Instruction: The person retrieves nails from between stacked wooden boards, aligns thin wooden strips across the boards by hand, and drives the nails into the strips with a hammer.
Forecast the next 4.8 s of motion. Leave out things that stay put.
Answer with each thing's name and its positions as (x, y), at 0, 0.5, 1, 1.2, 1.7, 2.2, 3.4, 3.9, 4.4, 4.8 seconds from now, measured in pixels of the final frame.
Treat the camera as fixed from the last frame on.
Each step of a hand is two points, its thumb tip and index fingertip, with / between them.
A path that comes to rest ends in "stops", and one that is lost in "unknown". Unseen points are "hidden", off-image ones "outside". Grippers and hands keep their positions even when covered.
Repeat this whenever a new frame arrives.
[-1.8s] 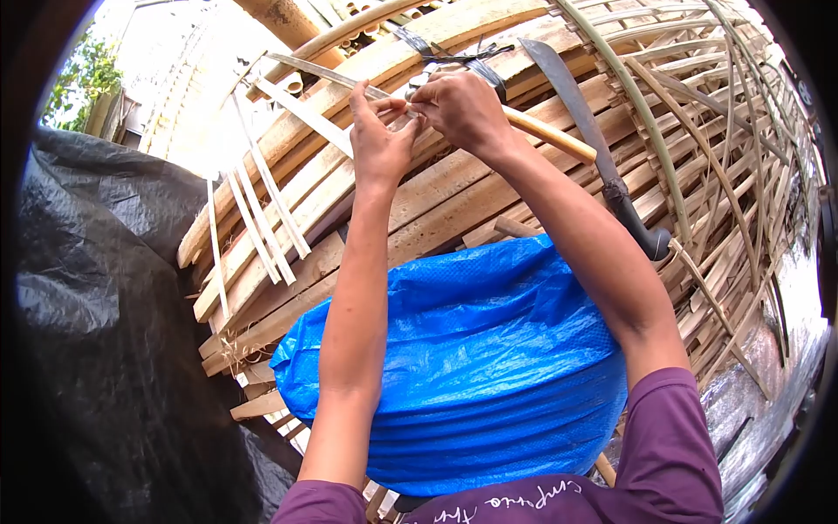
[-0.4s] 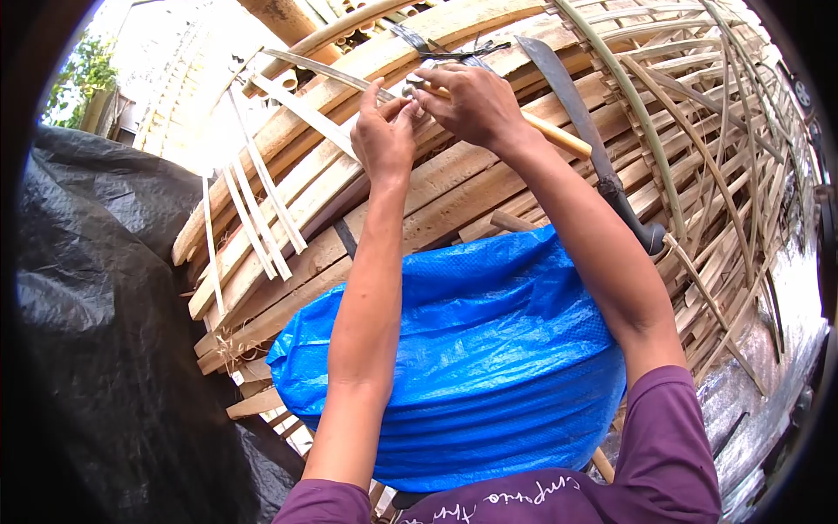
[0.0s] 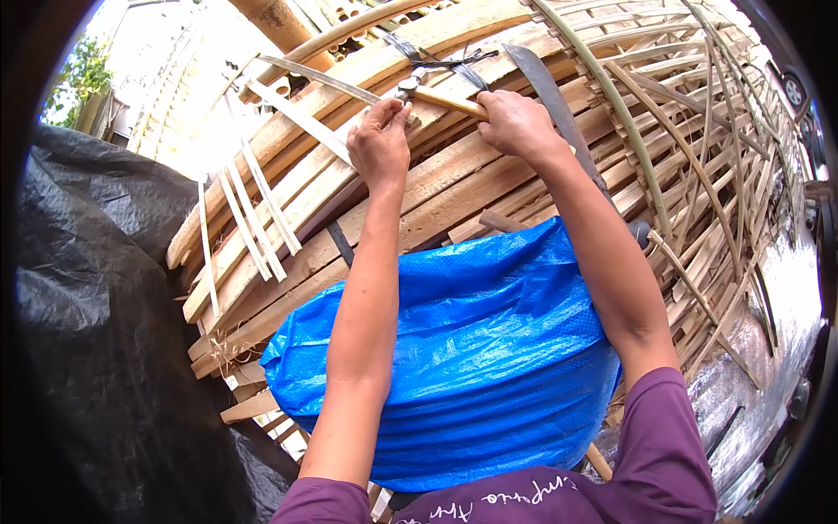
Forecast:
wooden-handled hammer: (465, 106) (451, 81) (440, 121) (432, 121) (434, 125) (433, 126) (429, 125) (430, 130) (435, 128) (452, 115)
left hand: (406, 108)/(401, 109) (406, 107)/(382, 93) (406, 110)/(376, 98) (405, 110)/(374, 101) (404, 110)/(375, 105) (404, 109)/(374, 105) (405, 110)/(375, 105) (405, 109)/(377, 105) (404, 109)/(377, 104) (404, 105)/(382, 97)
right hand: (485, 125)/(483, 103) (471, 106)/(483, 111) (460, 137)/(471, 140) (456, 142)/(467, 142) (457, 139)/(466, 136) (456, 144)/(464, 140) (450, 141)/(460, 139) (452, 141)/(460, 138) (454, 139)/(461, 133) (465, 128)/(470, 120)

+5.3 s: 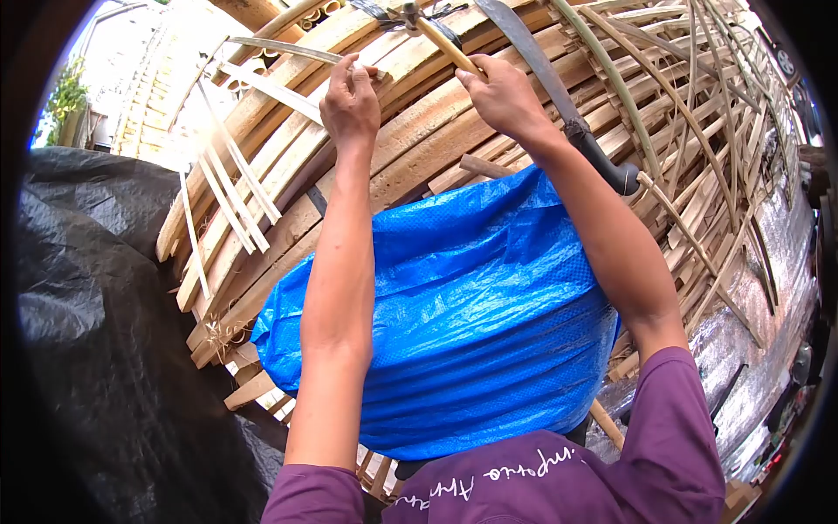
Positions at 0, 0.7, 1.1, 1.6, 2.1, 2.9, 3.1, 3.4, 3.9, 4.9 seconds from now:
wooden-handled hammer: (452, 52) (491, 27) (490, 25) (487, 43) (496, 45) (497, 36) (500, 37) (499, 38) (500, 39) (503, 50)
left hand: (359, 68)/(358, 57) (430, 108)/(425, 82) (456, 130)/(424, 91) (451, 87)/(430, 92) (472, 81)/(433, 100) (463, 85)/(433, 108) (462, 85)/(432, 108) (448, 106)/(427, 113) (446, 105)/(432, 105) (450, 98)/(431, 105)
right hand: (460, 69)/(467, 75) (479, 43)/(483, 45) (480, 55)/(491, 48) (479, 68)/(487, 63) (483, 64)/(493, 58) (483, 62)/(491, 63) (485, 60)/(492, 61) (483, 63)/(491, 67) stops

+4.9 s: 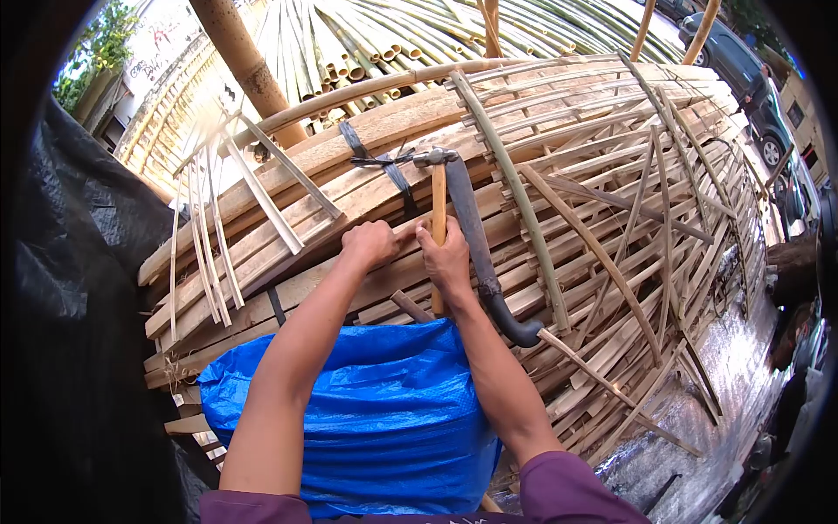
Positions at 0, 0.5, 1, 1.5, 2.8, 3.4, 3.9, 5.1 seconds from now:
left hand: (392, 240)/(379, 241) (376, 252)/(368, 246) (395, 242)/(375, 243) (419, 223)/(378, 239) (419, 221)/(376, 242) (418, 221)/(374, 243) (418, 214)/(378, 240) (417, 223)/(378, 239)

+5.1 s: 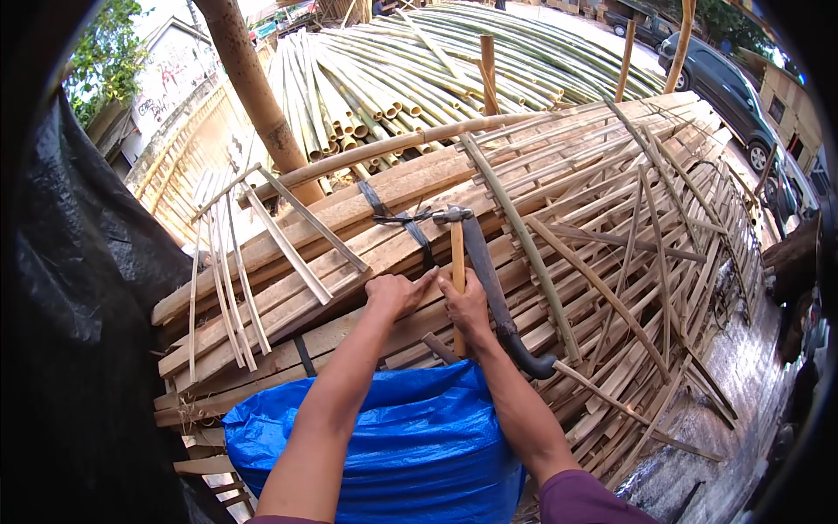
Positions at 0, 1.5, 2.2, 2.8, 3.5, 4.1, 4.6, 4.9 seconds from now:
wooden-handled hammer: (458, 259) (448, 233) (465, 237) stops
left hand: (438, 274)/(399, 290) (370, 317)/(365, 322) (371, 314)/(368, 319) (369, 313)/(368, 319) (362, 314)/(363, 319) (360, 316)/(361, 322) stops
right hand: (440, 277)/(450, 276) (435, 249)/(433, 230) (382, 299)/(399, 286) (366, 315)/(411, 303) (353, 314)/(403, 301) (351, 308)/(389, 294) stops

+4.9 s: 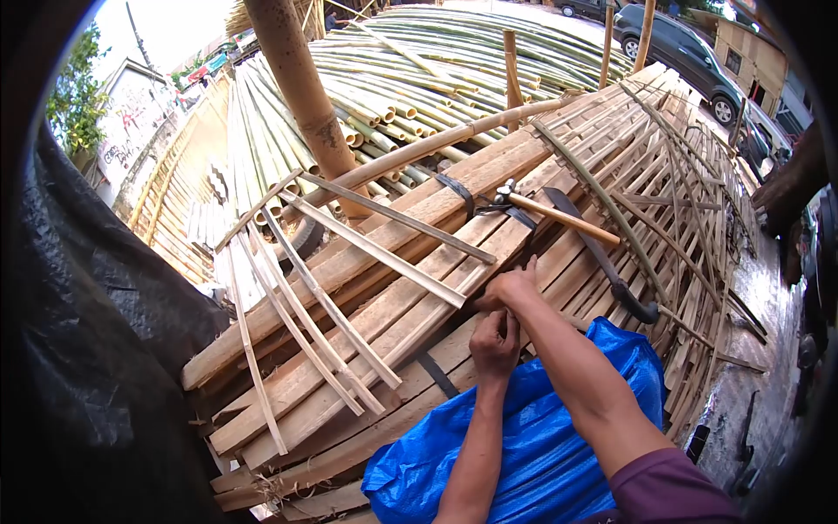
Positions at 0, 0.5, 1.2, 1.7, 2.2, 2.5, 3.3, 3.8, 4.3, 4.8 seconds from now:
left hand: (509, 311)/(508, 312) (514, 314)/(510, 313) (514, 316)/(510, 321) (518, 324)/(511, 329) (519, 324)/(512, 326) (521, 324)/(514, 322) (522, 326)/(513, 318) (522, 327)/(511, 319) (520, 314)/(517, 317) (522, 313)/(518, 318)
right hand: (472, 304)/(493, 282) (471, 306)/(493, 285) (475, 304)/(495, 281) (471, 305)/(493, 284) (475, 304)/(494, 280) (473, 304)/(492, 286) (474, 306)/(491, 286) (477, 304)/(492, 288) (518, 267)/(528, 262) (520, 269)/(522, 271)

